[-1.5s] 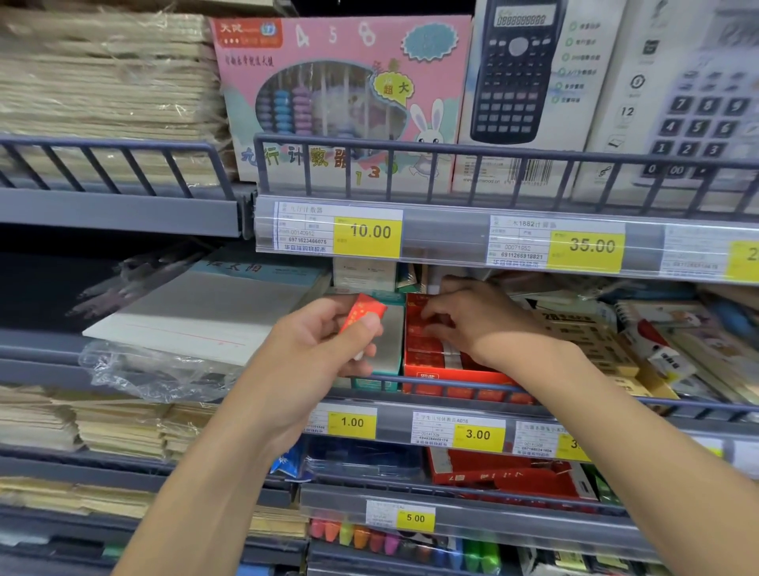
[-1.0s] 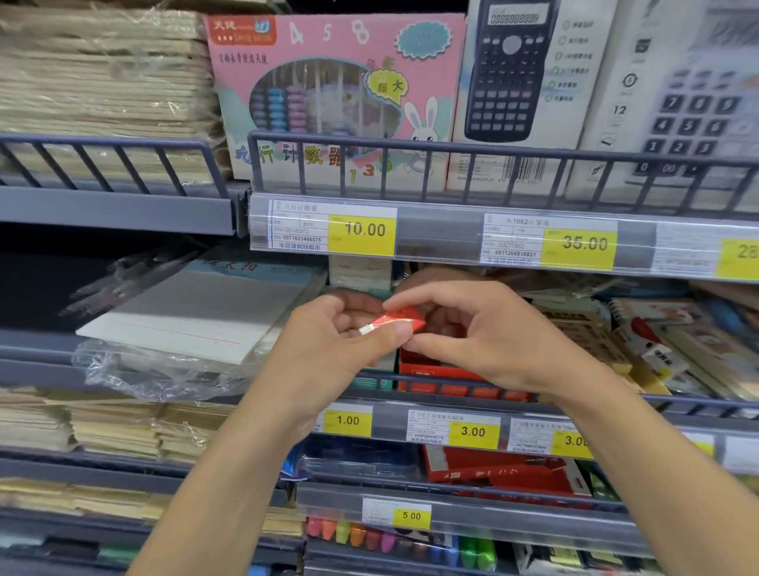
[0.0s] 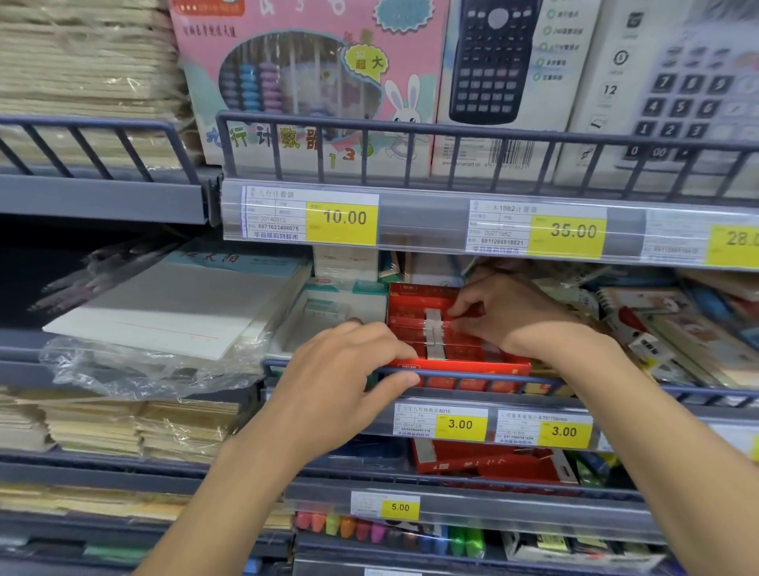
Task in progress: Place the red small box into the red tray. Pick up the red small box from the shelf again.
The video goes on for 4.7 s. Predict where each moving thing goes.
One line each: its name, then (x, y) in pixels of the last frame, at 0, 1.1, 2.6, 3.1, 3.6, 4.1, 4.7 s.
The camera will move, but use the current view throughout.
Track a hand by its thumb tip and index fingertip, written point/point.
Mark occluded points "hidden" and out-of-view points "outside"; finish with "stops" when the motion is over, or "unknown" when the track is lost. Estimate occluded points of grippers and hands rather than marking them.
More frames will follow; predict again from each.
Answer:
left hand: (417, 371)/(417, 356) outside outside outside outside outside outside
right hand: (445, 318)/(445, 316) outside outside outside outside outside outside

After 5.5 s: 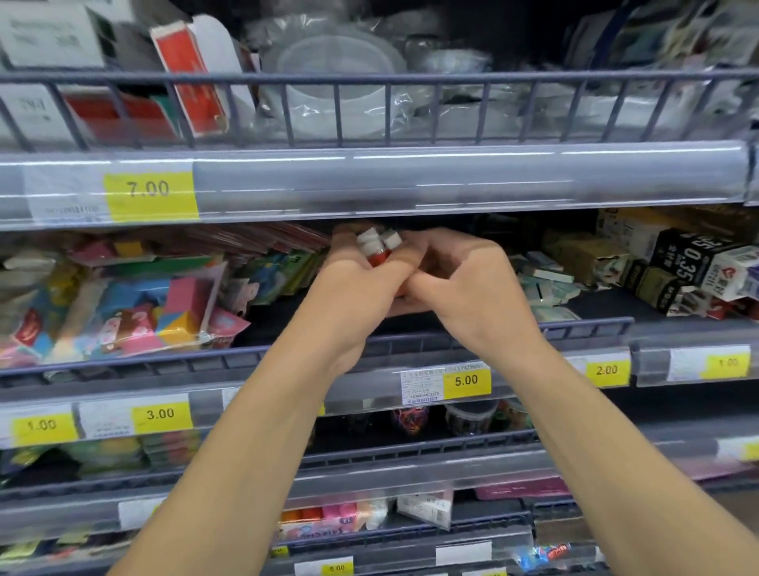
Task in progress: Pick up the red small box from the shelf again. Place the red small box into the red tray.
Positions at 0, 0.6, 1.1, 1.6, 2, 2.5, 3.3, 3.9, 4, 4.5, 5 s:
bunch of small red and white boxes: (378, 246) (319, 260) (313, 265) (334, 258) (342, 261) (348, 268) (346, 270) (243, 461) (240, 522) outside outside
pair of small red and white boxes: (388, 277) (388, 276) (383, 280) (371, 259) (359, 283) (363, 292) (362, 294) hidden hidden hidden hidden
small red and white box: hidden hidden hidden hidden hidden (460, 273) (462, 266) (396, 461) (386, 537) outside outside
left hand: (418, 243)/(395, 246) (343, 273)/(338, 265) (336, 271)/(331, 259) (363, 245)/(359, 248) (375, 247)/(364, 243) (381, 262)/(371, 250) (381, 262)/(367, 246) (290, 445)/(284, 410) (286, 511)/(279, 477) outside outside
right hand: (400, 277)/(387, 250) (398, 279)/(387, 247) (384, 287)/(382, 267) (363, 274)/(362, 272) (367, 297)/(359, 296) (450, 288)/(437, 252) (454, 271)/(448, 256) (397, 464)/(389, 435) (383, 540)/(380, 515) outside outside

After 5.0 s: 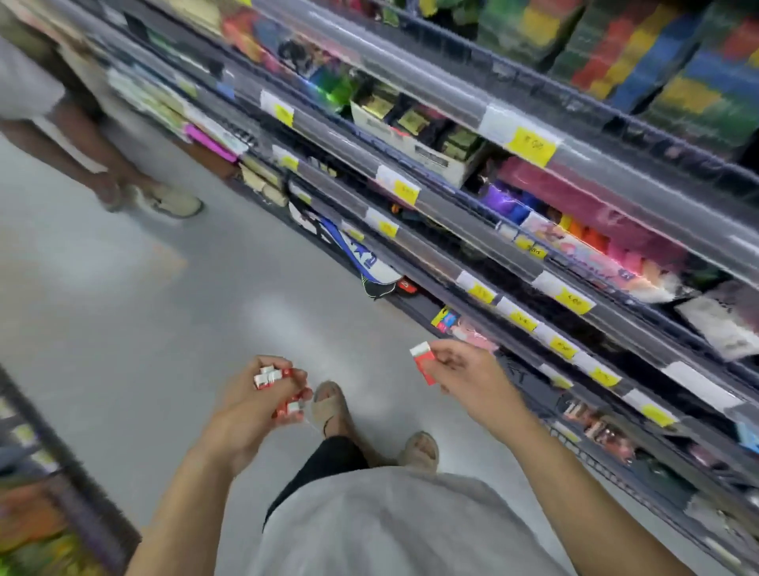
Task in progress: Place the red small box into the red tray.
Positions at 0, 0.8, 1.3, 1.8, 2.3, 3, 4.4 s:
bunch of small red and white boxes: (277, 388) (79, 288) (60, 99) outside outside outside outside
small red and white box: (425, 362) (259, 274) (197, 86) outside outside outside hidden
left hand: (305, 379)/(293, 367) (99, 273)/(94, 270) (85, 92)/(73, 85) outside outside outside outside
right hand: (421, 358)/(417, 357) (255, 274)/(254, 271) (197, 88)/(189, 77) outside outside outside outside

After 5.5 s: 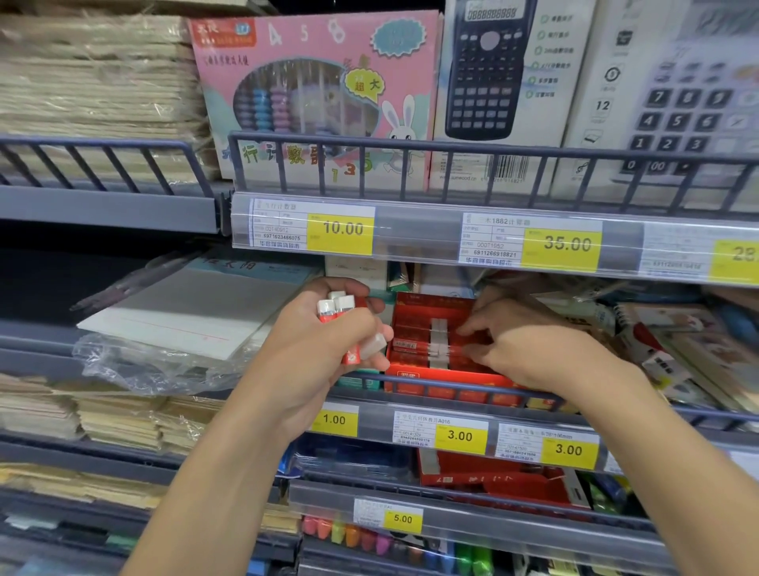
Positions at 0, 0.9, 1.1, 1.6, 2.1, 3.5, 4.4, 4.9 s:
bunch of small red and white boxes: (346, 324) (334, 330) (320, 336) (328, 328) (368, 325) (365, 343) hidden hidden
small red and white box: hidden (415, 306) (438, 319) (421, 350) hidden hidden hidden hidden
small red and white box: hidden hidden hidden hidden hidden hidden (420, 321) (415, 355)
small red and white box: hidden hidden hidden hidden hidden hidden (360, 338) (346, 346)
left hand: (376, 332)/(372, 306) (377, 330)/(364, 308) (372, 324)/(343, 319) (378, 308)/(349, 315) (402, 281)/(383, 325) (381, 297)/(392, 342) (398, 309)/(405, 337) (349, 318)/(363, 302)
right hand: (455, 344)/(452, 330) (432, 302)/(418, 297) (454, 314)/(438, 304) (421, 360)/(419, 345) (375, 371)/(377, 334) (457, 362)/(453, 359) (429, 313)/(427, 306) (418, 343)/(424, 340)

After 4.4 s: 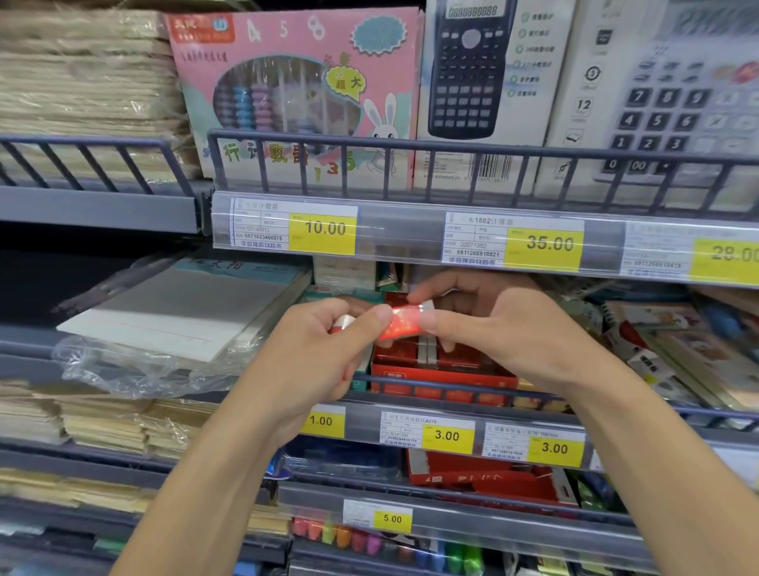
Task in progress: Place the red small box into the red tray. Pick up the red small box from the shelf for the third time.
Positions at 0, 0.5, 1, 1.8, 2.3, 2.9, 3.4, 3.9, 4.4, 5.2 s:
small red and white box: (404, 321) (401, 355) (395, 358) (405, 362) (405, 362) (405, 362) (405, 362) (405, 362) (405, 362) hidden
small red and white box: (345, 338) (331, 346) (353, 319) (443, 313) (451, 364) (448, 364) (448, 363) (448, 365) (448, 365) hidden
left hand: (383, 309)/(390, 337) (334, 319)/(349, 302) (364, 320)/(363, 305) (411, 329)/(398, 319) (408, 387)/(409, 366) (407, 386)/(406, 365) (408, 387)/(407, 368) (404, 379)/(412, 359) (378, 496)/(391, 474) outside
right hand: (413, 313)/(411, 306) (404, 343)/(410, 340) (400, 356)/(388, 359) (449, 311)/(437, 300) (444, 357)/(451, 353) (441, 357)/(444, 364) (462, 368)/(448, 393) (454, 353)/(433, 356) (498, 553)/(483, 528) outside

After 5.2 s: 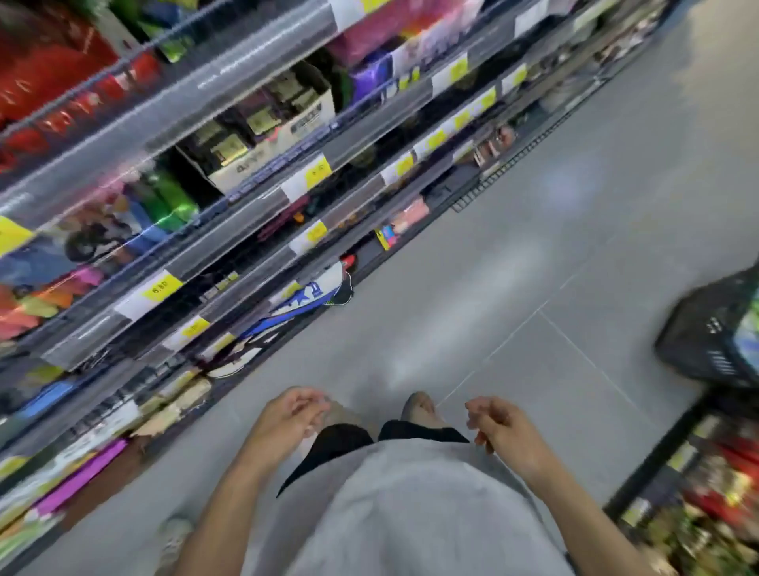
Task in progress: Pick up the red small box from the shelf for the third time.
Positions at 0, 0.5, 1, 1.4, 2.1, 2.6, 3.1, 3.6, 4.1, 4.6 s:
left hand: (322, 403)/(325, 401) (416, 331)/(416, 329) (498, 174)/(498, 176) (562, 55)/(562, 56) outside outside outside outside outside outside
right hand: (475, 418)/(467, 422) (560, 301)/(550, 296) (631, 225)/(622, 223) (672, 89)/(661, 87) outside outside outside outside outside outside

